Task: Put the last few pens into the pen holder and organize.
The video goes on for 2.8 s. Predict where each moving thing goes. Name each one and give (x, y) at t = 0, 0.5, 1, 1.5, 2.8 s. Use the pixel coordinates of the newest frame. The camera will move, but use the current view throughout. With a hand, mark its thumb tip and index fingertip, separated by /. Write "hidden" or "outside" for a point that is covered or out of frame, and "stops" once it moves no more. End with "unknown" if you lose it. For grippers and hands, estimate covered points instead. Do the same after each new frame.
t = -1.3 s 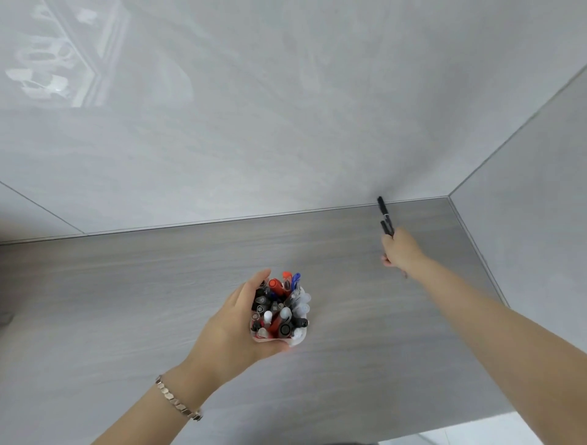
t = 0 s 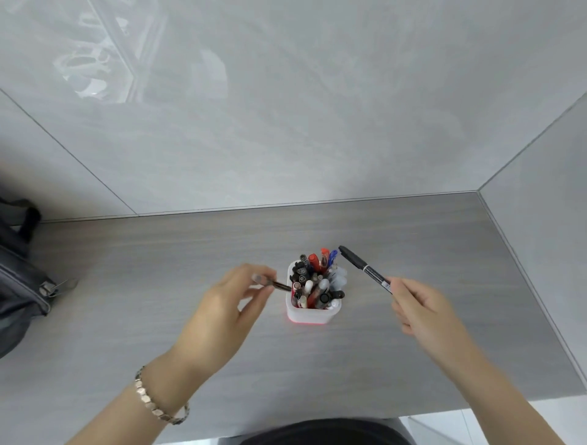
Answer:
white and pink pen holder: (314, 296) (314, 296) (322, 291) (324, 290) (257, 230)
black marker pen: (368, 269) (417, 273) (391, 273) (356, 276) hidden
left hand: (273, 285)/(278, 279) (301, 281)/(306, 259) (336, 321)/(299, 238) (325, 297)/(324, 245) (276, 249)/(246, 192)
right hand: (388, 280)/(376, 300) (404, 274)/(391, 262) (373, 278)/(376, 268) (341, 287)/(366, 242) (341, 261)/(335, 253)

